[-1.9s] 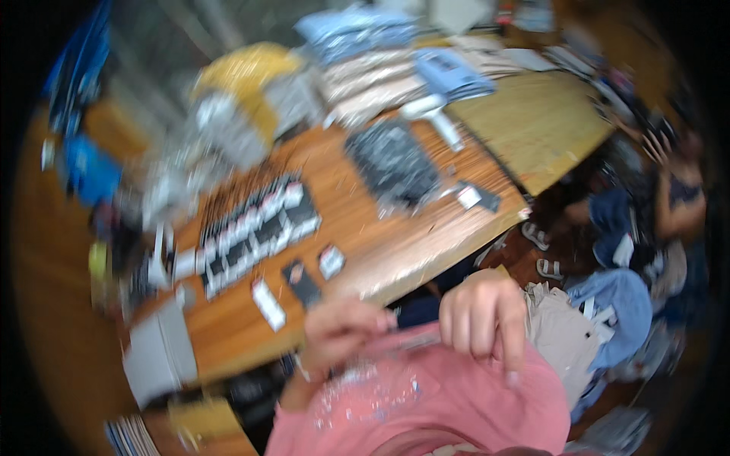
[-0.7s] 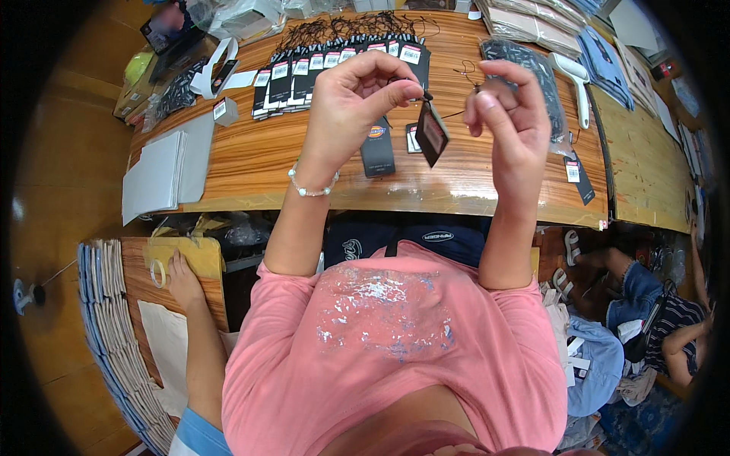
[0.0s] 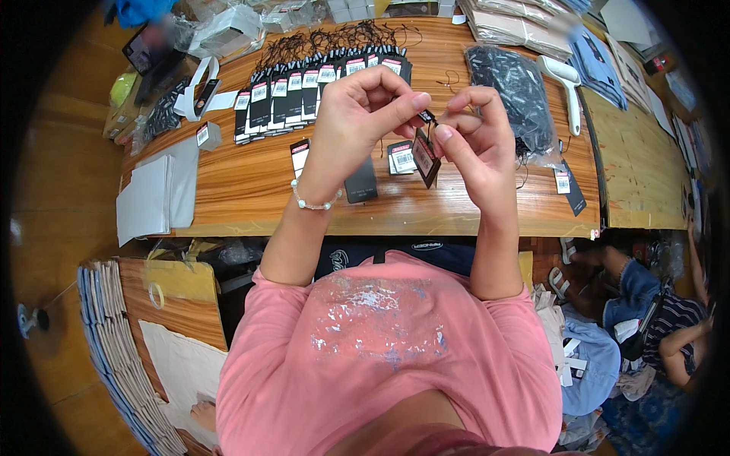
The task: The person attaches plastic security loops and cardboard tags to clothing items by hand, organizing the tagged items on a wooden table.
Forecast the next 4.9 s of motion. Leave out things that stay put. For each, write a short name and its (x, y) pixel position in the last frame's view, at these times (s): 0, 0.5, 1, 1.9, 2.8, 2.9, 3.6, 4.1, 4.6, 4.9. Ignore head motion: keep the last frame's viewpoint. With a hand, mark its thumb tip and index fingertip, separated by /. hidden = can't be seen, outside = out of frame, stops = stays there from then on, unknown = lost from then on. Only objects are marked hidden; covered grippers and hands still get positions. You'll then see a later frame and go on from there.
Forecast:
black hang tag set with cord: (425, 157) (392, 170) (366, 205) hidden (487, 209) (489, 212) (478, 205) (441, 176) (398, 114) (371, 159)
left hand: (423, 100)/(415, 102) (414, 119)/(406, 126) (399, 150)/(389, 162) (446, 196)/(420, 187) (495, 179)/(472, 175) (498, 178)/(476, 173) (486, 180)/(473, 174) (413, 137)/(397, 138) (363, 28)/(350, 44) (321, 73)/(320, 76)
right hand: (441, 129)/(451, 107) (423, 141)/(435, 116) (413, 158)/(432, 142) (451, 238)/(455, 214) (629, 427)/(613, 422) (623, 427)/(604, 425) (490, 221)/(486, 195) (452, 190)/(453, 178) (394, 82)/(385, 75) (339, 131)/(325, 117)

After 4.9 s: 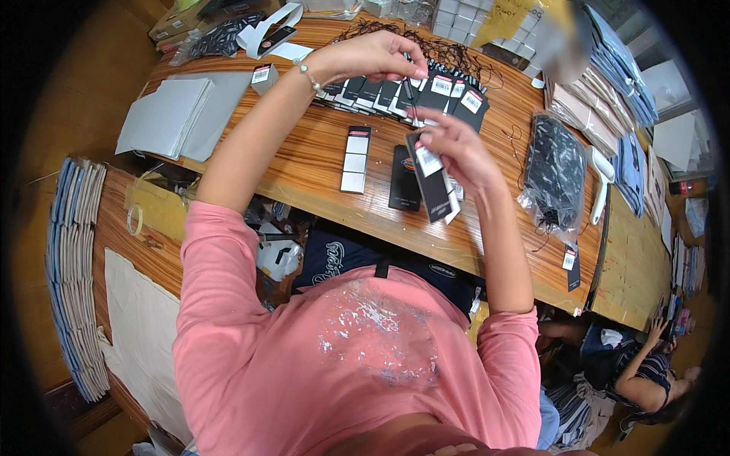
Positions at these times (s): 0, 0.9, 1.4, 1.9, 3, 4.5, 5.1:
black hang tag set with cord: (431, 176) (466, 82) (452, 105) stops
left hand: (428, 76)/(421, 77) (470, 78)/(474, 54) (452, 99)/(456, 78) (447, 92)/(448, 75) (500, 121)/(516, 89) (357, 152)/(379, 119) (404, 168)/(399, 138)
right hand: (421, 137)/(408, 117) (500, 44)/(489, 42) (476, 61)/(473, 58) (463, 61)/(462, 61) (525, 391)/(528, 389) (632, 424)/(641, 399) (460, 184)/(463, 164)

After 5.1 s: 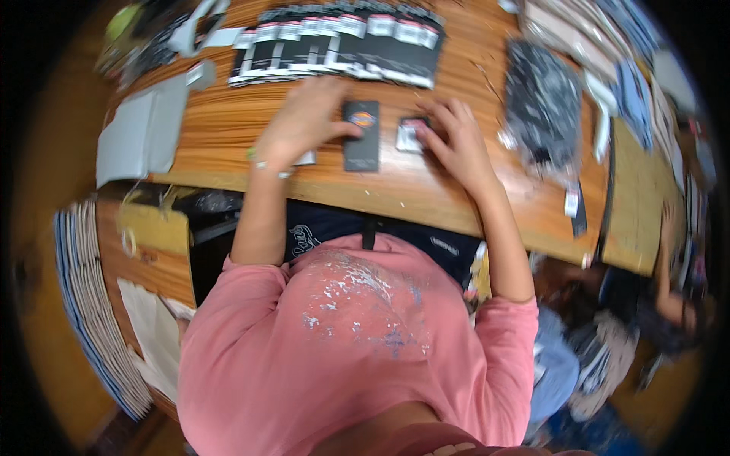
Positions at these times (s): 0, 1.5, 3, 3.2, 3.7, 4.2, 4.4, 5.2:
black Dickies tag set with barcode label: (362, 137) (385, 128) (402, 162) (435, 182) (480, 203) (462, 193) (470, 210) (467, 239)
left hand: (358, 128)/(347, 96) (392, 129)/(382, 97) (390, 134)/(394, 106) (417, 169)/(425, 135) (469, 181)/(479, 158) (455, 164)/(461, 144) (462, 177)/(467, 153) (468, 199)/(478, 176)
right hand: (426, 134)/(428, 110) (427, 122)/(422, 104) (410, 164)/(430, 143) (430, 178)/(454, 158) (499, 196)/(511, 180) (576, 191)/(569, 190) (588, 195)/(581, 195) (535, 153)/(537, 152)

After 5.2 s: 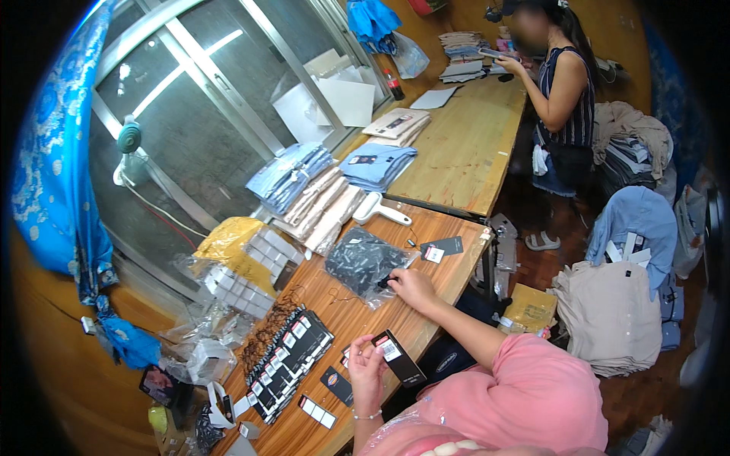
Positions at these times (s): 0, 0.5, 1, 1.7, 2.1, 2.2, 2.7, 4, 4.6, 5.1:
black Dickies tag set with barcode label: (398, 358) (403, 378) (372, 381) (348, 376) (338, 373) (337, 379) (349, 368) (387, 350) (399, 366) (422, 372)
black cord loop with plastic lock: hidden hidden (393, 231) (384, 297) (399, 309) (399, 309) (415, 300) (383, 310) (392, 322) (405, 303)
spare black cord loop with plastic lock: hidden hidden (400, 241) (408, 283) (412, 303) (412, 303) (412, 303) hidden hidden hidden
left hand: (380, 348)/(371, 338) (382, 368)/(371, 354) (355, 374)/(344, 364) (327, 368)/(315, 359) (320, 360)/(309, 350) (319, 365)/(308, 354) (334, 364)/(323, 355) (377, 344)/(373, 330) (392, 358)/(390, 344) (411, 366)/(409, 352)
right hand: (391, 284)/(393, 280) (394, 265)/(397, 265) (381, 199)/(382, 207) (370, 273)/(372, 278) (416, 282)/(415, 281) (421, 282)/(419, 280) (409, 293)/(407, 290) (374, 313)/(366, 306) (382, 318)/(370, 309) (404, 289)/(398, 280)

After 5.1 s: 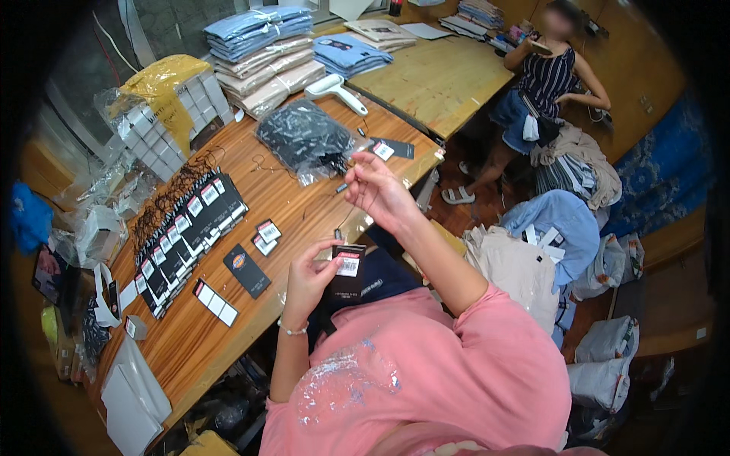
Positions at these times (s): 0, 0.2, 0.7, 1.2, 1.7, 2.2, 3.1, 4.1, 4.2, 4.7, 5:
black Dickies tag set with barcode label: (347, 271) (296, 290) (289, 293) (312, 280) (239, 257) (252, 210) (278, 205) (252, 189) (254, 188) (266, 186) (258, 181)
black cord loop with plastic lock: (342, 188) hidden hidden hidden hidden (321, 237) hidden (305, 232) (304, 232) (302, 221) (282, 223)
left hand: (337, 261)/(336, 244) (283, 277)/(275, 260) (275, 285)/(268, 269) (290, 272)/(280, 256) (210, 249)/(190, 233) (243, 203)/(227, 184) (272, 202)/(264, 188) (251, 198)/(244, 184) (251, 197)/(245, 183) (265, 197)/(260, 181) (258, 195)/(251, 179)
right hand: (357, 167)/(350, 156) (242, 188)/(224, 161) (87, 265)/(49, 283) (197, 268)/(136, 264) (299, 209)/(281, 192) (300, 208)/(290, 201) (284, 185)/(290, 178) (261, 192)/(264, 180) (261, 190)/(265, 179) (274, 183)/(278, 174) (266, 180)/(272, 172)

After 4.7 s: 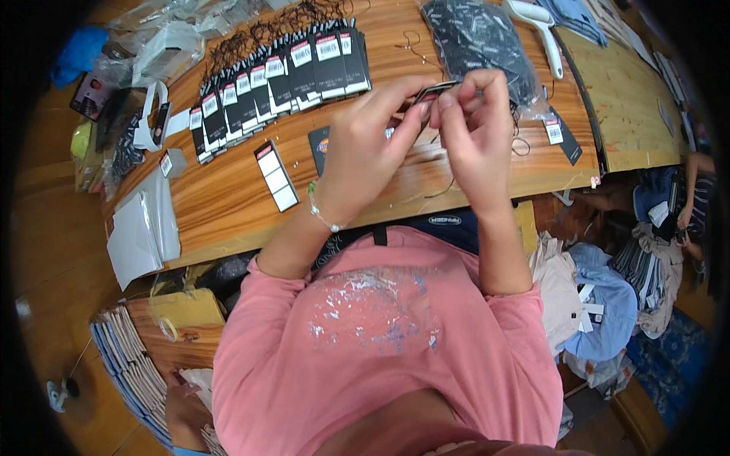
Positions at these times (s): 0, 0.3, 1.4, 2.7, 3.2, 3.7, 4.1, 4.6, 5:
black Dickies tag set with barcode label: (431, 97) (426, 86) (398, 111) (420, 94) (398, 90) (400, 116) (393, 133) (409, 159) (470, 184)
black cord loop with plastic lock: (440, 154) (416, 143) (422, 152) (418, 149) (409, 153) (420, 110) (447, 79) (443, 119) (491, 141)
left hand: (423, 112)/(428, 87) (415, 104)/(418, 76) (390, 108)/(393, 81) (409, 110)/(407, 86) (390, 110)/(402, 95) (392, 125)/(411, 116) (384, 119)/(388, 98) (344, 134)/(336, 96) (265, 179)/(253, 148)
right hand: (444, 99)/(458, 95) (437, 92)/(454, 88) (428, 116)/(432, 98) (430, 101)/(436, 98) (423, 101)/(414, 75) (439, 76)/(432, 77) (493, 57)/(487, 38) (493, 86)/(492, 61) (551, 133)/(554, 116)

